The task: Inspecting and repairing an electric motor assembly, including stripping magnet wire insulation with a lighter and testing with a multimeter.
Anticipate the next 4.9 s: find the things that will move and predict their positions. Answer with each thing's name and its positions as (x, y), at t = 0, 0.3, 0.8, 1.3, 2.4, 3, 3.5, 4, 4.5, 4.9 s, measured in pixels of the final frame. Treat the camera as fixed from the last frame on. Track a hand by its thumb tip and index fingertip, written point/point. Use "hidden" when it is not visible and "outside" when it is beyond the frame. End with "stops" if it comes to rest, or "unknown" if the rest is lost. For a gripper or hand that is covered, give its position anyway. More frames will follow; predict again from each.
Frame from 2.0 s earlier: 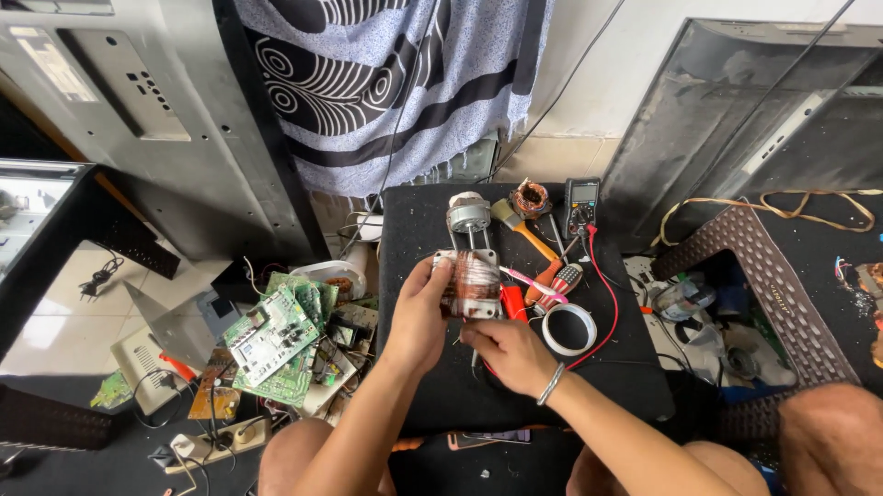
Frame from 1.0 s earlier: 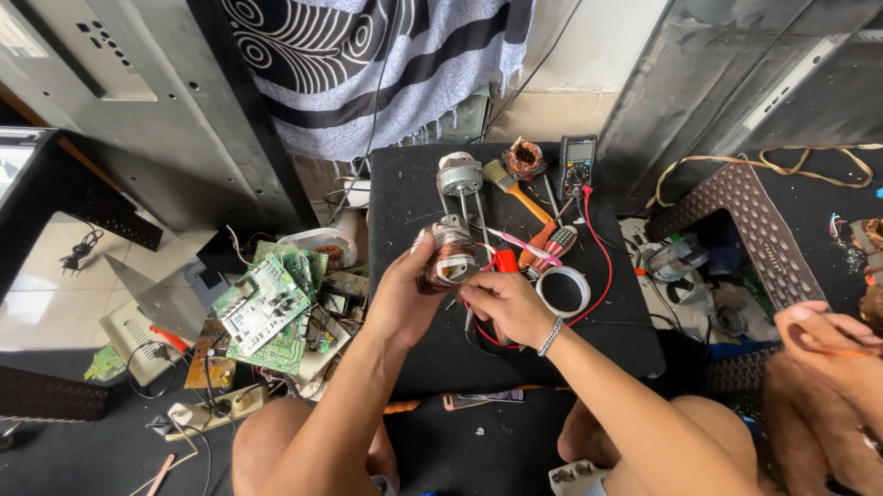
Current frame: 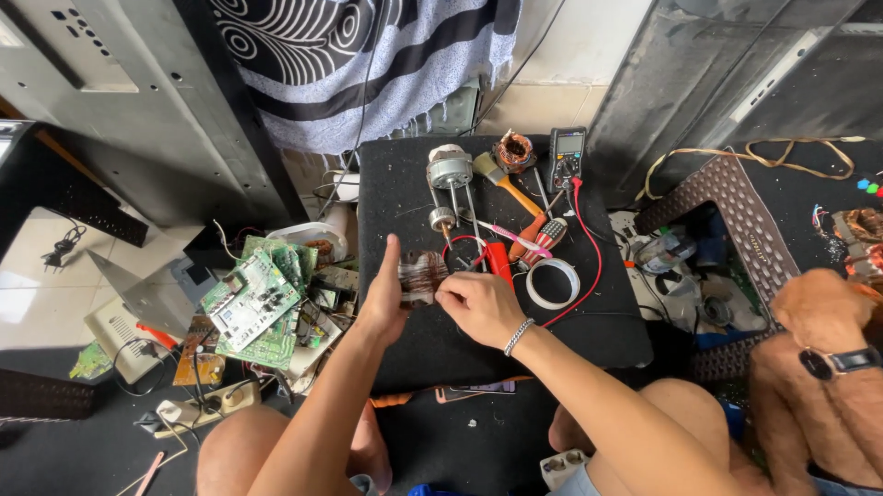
left hand: (402, 231)/(421, 255) (432, 268)/(412, 285) (409, 288)/(412, 281) (416, 300)/(411, 300) (412, 300)/(407, 298) (410, 300)/(403, 300) (411, 299)/(401, 299) (413, 297)/(402, 297) (395, 271)/(385, 277) (385, 286)/(375, 290)
right hand: (442, 289)/(441, 302) (432, 296)/(435, 304) (423, 288)/(425, 295) (420, 288)/(423, 291) (530, 203)/(526, 192) (506, 195)/(505, 191) (533, 261)/(518, 258) (560, 208)/(552, 201) (546, 207)/(540, 205) (546, 181)/(546, 184)

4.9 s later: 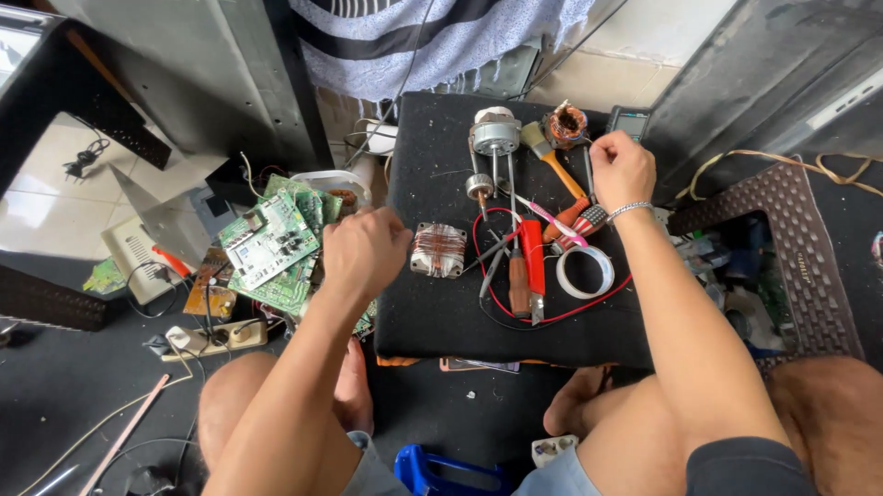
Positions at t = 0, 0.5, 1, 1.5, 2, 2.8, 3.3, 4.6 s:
metal rotor with long shaft: (479, 186) (479, 186) (479, 186) (479, 186) (461, 194) (460, 178) (456, 173) (467, 177)
small coil of thin copper wire: (483, 204) (483, 204) (483, 204) (483, 204) (466, 207) (476, 196) (486, 185) (506, 169)
left hand: (409, 234)/(397, 237) (427, 250)/(421, 249) (432, 239)/(415, 238) (421, 215)/(420, 217) (426, 205)/(424, 205) (436, 165)/(452, 142) (467, 176)/(454, 164) (468, 154)/(474, 192)
right hand: (595, 151)/(595, 154) (607, 176)/(602, 158) (616, 188)/(615, 168) (548, 196)/(539, 187) (464, 217)/(470, 226) (470, 205)/(478, 201) (486, 186)/(495, 186) (497, 177)/(501, 166)

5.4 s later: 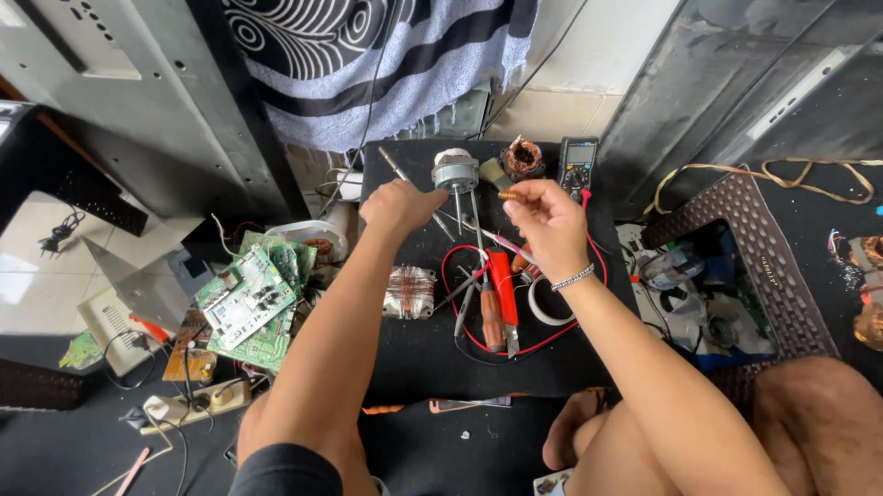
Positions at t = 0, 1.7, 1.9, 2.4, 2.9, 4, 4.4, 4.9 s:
small coil of thin copper wire: (509, 196) (510, 223) (493, 221) (473, 217) (485, 216) (490, 210) stops
left hand: (443, 194)/(405, 207) (486, 489)/(487, 472) (464, 299)/(464, 297) (466, 220)/(470, 213) (480, 218)/(480, 213) (482, 219)/(486, 206) (481, 221)/(488, 208) (475, 219)/(480, 208)
right hand: (508, 203)/(513, 190) (508, 231)/(509, 221) (499, 227)/(497, 213) (474, 226)/(474, 212) (494, 218)/(492, 210) (496, 220)/(496, 206) (498, 219)/(497, 212) (512, 208)/(508, 211)

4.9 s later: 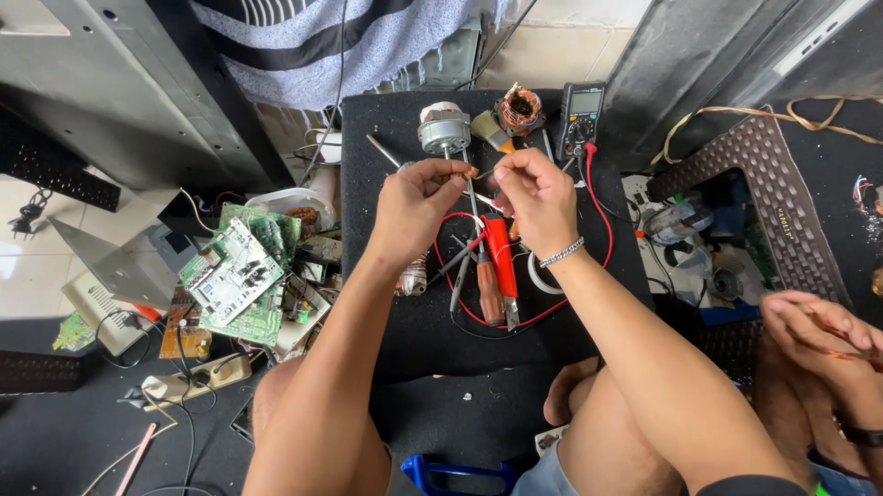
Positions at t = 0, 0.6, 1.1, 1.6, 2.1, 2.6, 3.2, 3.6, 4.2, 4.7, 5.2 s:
small coil of thin copper wire: (476, 174) (454, 153) (472, 185) (519, 201) (534, 198) (535, 190) (483, 197) (487, 198) (467, 176) (526, 178) (518, 171)
left hand: (459, 185)/(465, 172) (341, 154)/(350, 154) (369, 178)/(374, 159) (496, 201)/(504, 208) (503, 210)/(505, 225) (484, 201)/(486, 215) (402, 221)/(404, 235) (373, 224)/(384, 240) (327, 198)/(332, 191) (515, 183)/(514, 186) (510, 184)/(512, 193)
right hand: (501, 170)/(496, 173) (582, 148)/(577, 158) (579, 131)/(572, 141) (589, 131)/(590, 135) (626, 121)/(633, 131) (593, 121)/(617, 87) (558, 169)/(561, 180) (605, 155)/(604, 171) (628, 146)/(613, 167) (534, 164)/(536, 175) (521, 169)/(521, 155)

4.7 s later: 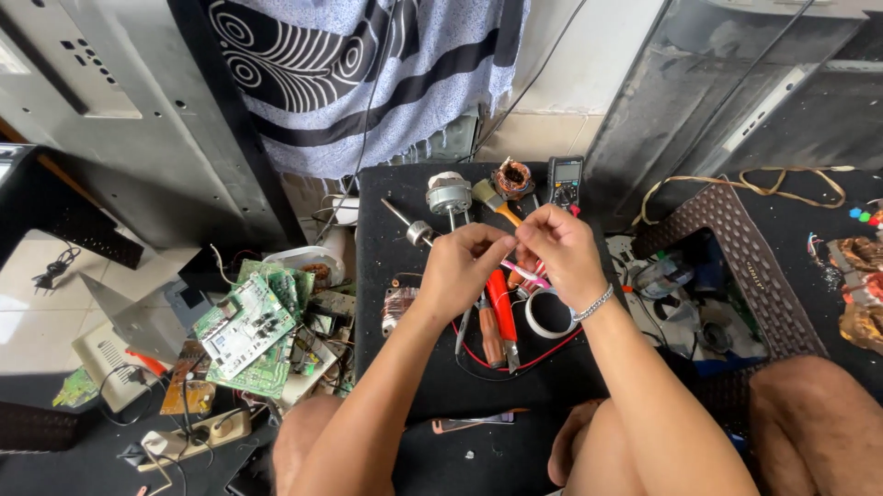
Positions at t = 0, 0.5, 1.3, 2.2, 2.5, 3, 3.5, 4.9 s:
small coil of thin copper wire: (515, 236) (508, 230) (484, 234) (437, 245) (413, 250) (410, 262) (471, 251) (471, 267)
left hand: (506, 239)/(506, 241) (502, 239)/(504, 247) (478, 240)/(479, 240) (378, 208)/(383, 212) (269, 204)/(274, 213) (201, 248)/(200, 238) (266, 180)/(277, 179) (363, 293)/(340, 301)
right hand: (521, 225)/(522, 234) (510, 229)/(510, 218) (494, 237)/(492, 238) (531, 212)/(521, 224) (571, 203)/(569, 223) (668, 206)/(668, 227) (699, 201)/(687, 206) (486, 273)/(480, 271)

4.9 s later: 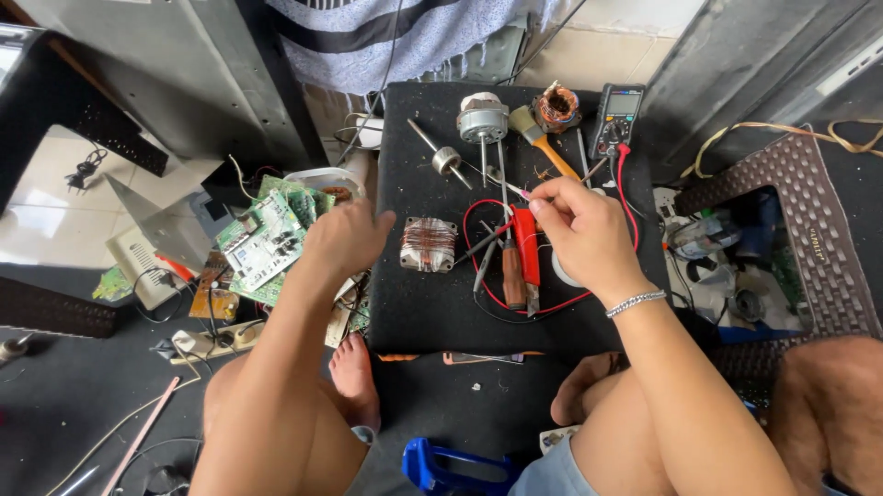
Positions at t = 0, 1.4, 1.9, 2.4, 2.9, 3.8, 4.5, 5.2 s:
small coil of thin copper wire: (521, 198) (425, 227) (415, 259) (429, 285) (431, 280) (413, 254) (425, 252) (425, 251)
left hand: (396, 216)/(371, 222) (399, 226)/(402, 225) (392, 243)/(399, 242) (409, 287)/(413, 291) (423, 285)/(431, 292) (404, 262)/(409, 257) (423, 261)/(425, 256) (424, 260)/(427, 259)
right hand: (539, 207)/(532, 204) (448, 241)/(443, 240) (426, 267)/(421, 274) (447, 309)/(431, 289) (438, 282)/(437, 282) (421, 250)/(419, 250) (431, 250)/(428, 249) (431, 247)/(433, 251)

